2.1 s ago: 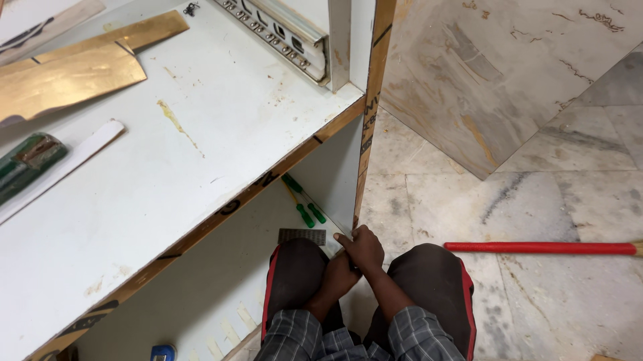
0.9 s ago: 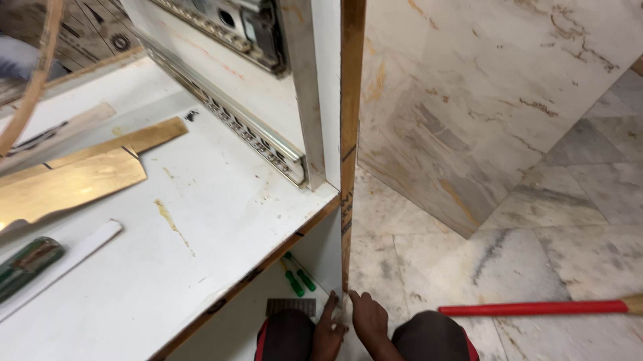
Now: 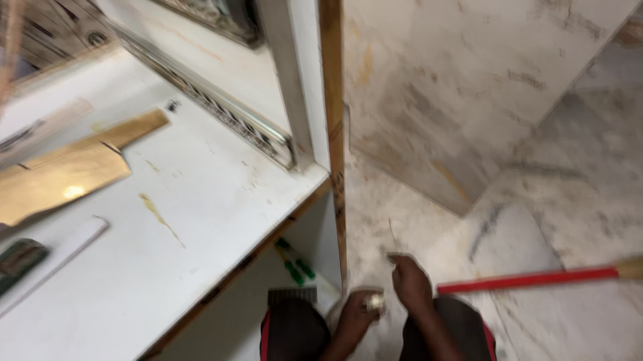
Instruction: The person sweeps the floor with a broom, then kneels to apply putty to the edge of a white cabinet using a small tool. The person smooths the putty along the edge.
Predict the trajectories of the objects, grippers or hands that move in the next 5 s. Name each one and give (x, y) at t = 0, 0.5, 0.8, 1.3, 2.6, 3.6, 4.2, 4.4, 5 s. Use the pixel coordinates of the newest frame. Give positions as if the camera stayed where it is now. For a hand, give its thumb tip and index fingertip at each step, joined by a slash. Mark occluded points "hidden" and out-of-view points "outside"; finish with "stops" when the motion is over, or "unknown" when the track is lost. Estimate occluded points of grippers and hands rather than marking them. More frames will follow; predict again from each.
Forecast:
small roll of cream masking tape: (375, 301) (388, 286) (386, 285) (380, 280) (406, 303) (381, 290) (378, 296) hidden hidden
left hand: (381, 303)/(375, 294) (394, 299)/(381, 256) (391, 298)/(388, 256) (389, 286)/(384, 274) (409, 309)/(411, 304) (386, 291)/(385, 285) (365, 287)/(373, 296) (362, 287)/(378, 300) (358, 301)/(353, 295)
right hand: (395, 268)/(391, 253) (412, 287)/(396, 268) (408, 289)/(390, 272) (401, 295)/(391, 276) (419, 270)/(392, 270) (389, 287)/(388, 287) (374, 304)/(373, 292) (372, 298)/(367, 295) (379, 299)/(367, 282)

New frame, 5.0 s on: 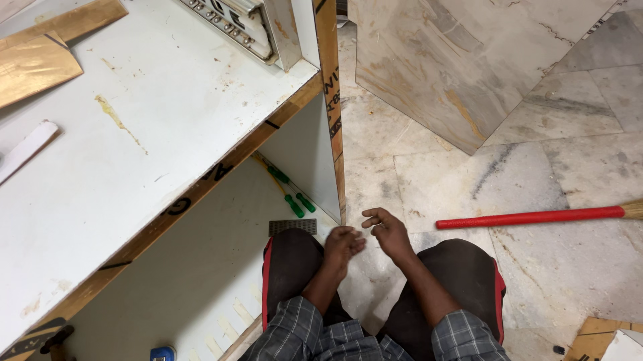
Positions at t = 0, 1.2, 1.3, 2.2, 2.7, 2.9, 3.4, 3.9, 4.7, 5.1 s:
small roll of cream masking tape: hidden (364, 233) (364, 232) (366, 231) (359, 228) (356, 228) (350, 225) (340, 231) (329, 236) (323, 238)
left hand: (355, 234)/(351, 228) (336, 215)/(334, 215) (335, 215)/(332, 213) (340, 228)/(336, 229) (354, 242)/(353, 245) (352, 239)/(354, 240) (351, 246)/(351, 242) (337, 243)/(342, 240) (325, 231)/(332, 235) (328, 232)/(326, 227)
right hand: (376, 231)/(365, 215) (365, 236)/(362, 230) (366, 236)/(362, 230) (366, 234)/(365, 231) (371, 215)/(366, 227) (357, 222)/(355, 227) (346, 232)/(349, 218) (335, 230)/(345, 230) stops

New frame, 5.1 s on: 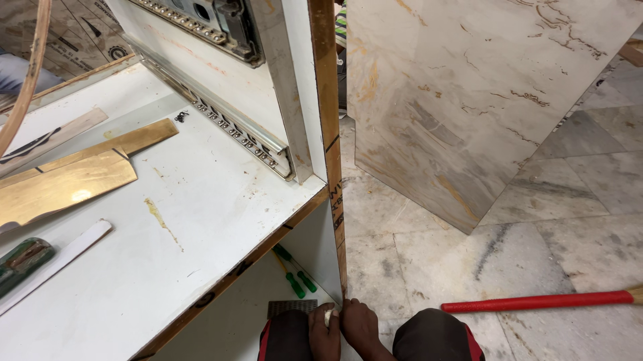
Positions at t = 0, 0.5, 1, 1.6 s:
small roll of cream masking tape: (328, 317) (326, 315) (335, 317) (349, 323)
left hand: (333, 310)/(331, 305) (334, 312)/(328, 305) (341, 316)/(335, 305) (354, 326)/(345, 312)
right hand: (340, 314)/(347, 311) (350, 314)/(349, 311) (368, 315)/(365, 315) (401, 271)/(399, 272)

